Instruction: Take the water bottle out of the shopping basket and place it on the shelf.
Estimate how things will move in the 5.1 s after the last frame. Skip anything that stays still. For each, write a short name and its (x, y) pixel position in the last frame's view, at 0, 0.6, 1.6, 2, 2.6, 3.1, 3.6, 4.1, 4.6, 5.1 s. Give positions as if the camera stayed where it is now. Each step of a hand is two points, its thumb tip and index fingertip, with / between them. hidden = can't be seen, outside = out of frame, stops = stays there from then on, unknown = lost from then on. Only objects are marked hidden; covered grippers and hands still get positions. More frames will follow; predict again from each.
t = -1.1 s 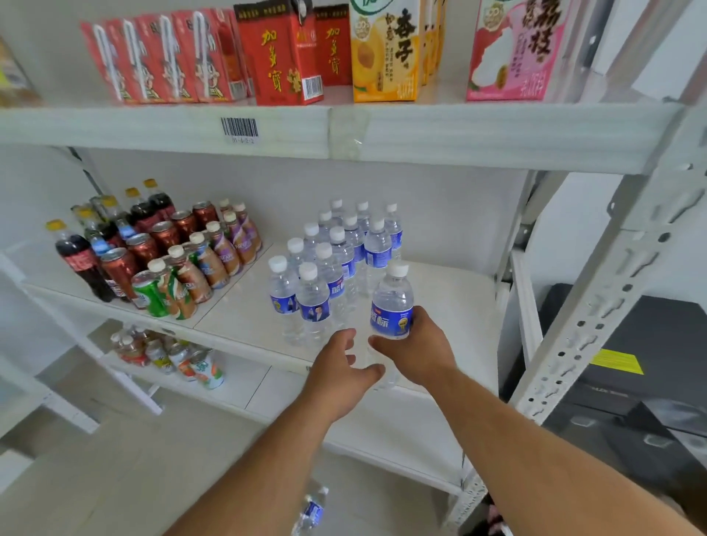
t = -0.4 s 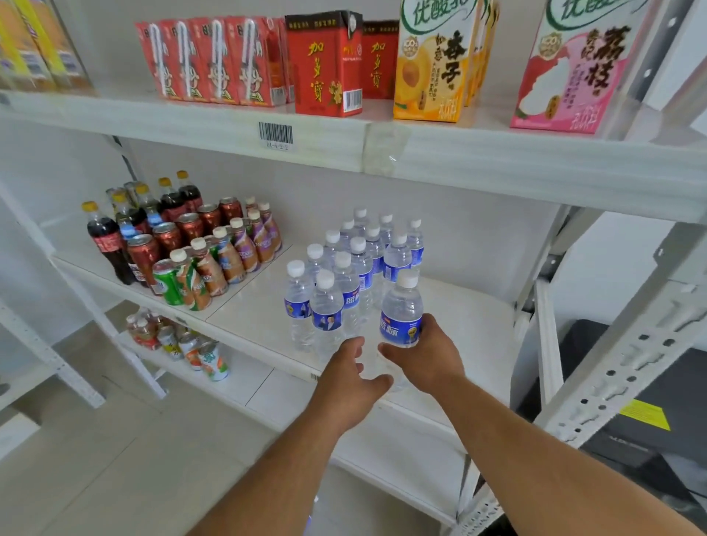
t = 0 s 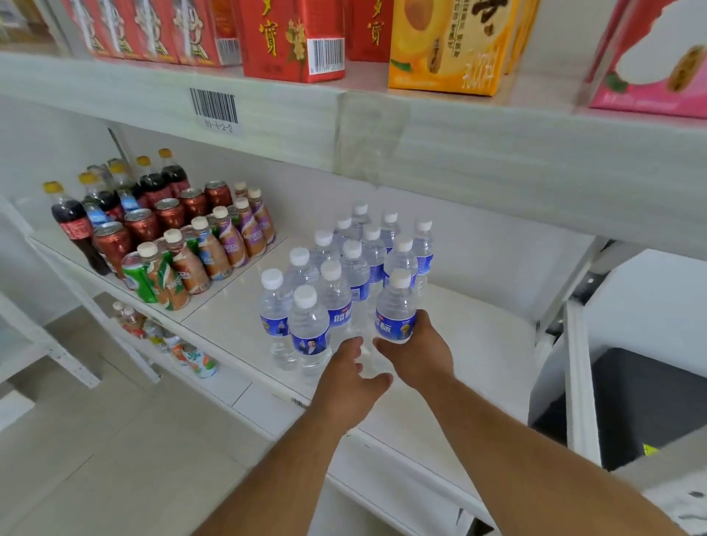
clear water bottle with blue label: (394, 322) (390, 316) (386, 302) stops
left hand: (393, 368)/(361, 331) (394, 356)/(369, 327) (372, 380)/(349, 346) (266, 507)/(252, 447) outside outside outside/(110, 532) outside outside/(198, 510) (239, 509)/(251, 487)
right hand: (375, 336)/(401, 317) (377, 331)/(399, 309) (377, 330)/(405, 325) (292, 470)/(331, 449) outside outside outside outside outside (268, 520)/outside

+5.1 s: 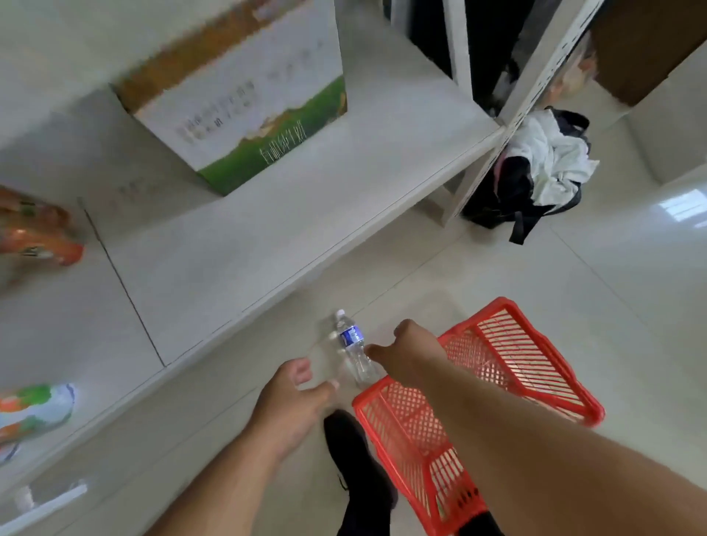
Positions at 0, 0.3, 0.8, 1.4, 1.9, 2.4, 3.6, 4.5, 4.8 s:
clear water bottle with blue label: (355, 346) (355, 346) (351, 341) (372, 320) (701, 277) hidden hidden hidden hidden
left hand: (338, 380)/(312, 356) (355, 362)/(333, 351) (356, 357)/(335, 347) (368, 349)/(336, 329) outside/(389, 401) unknown
right hand: (366, 340)/(396, 340) (353, 343)/(365, 341) (351, 350)/(356, 346) (354, 335)/(373, 326) (623, 427)/(621, 256) unknown

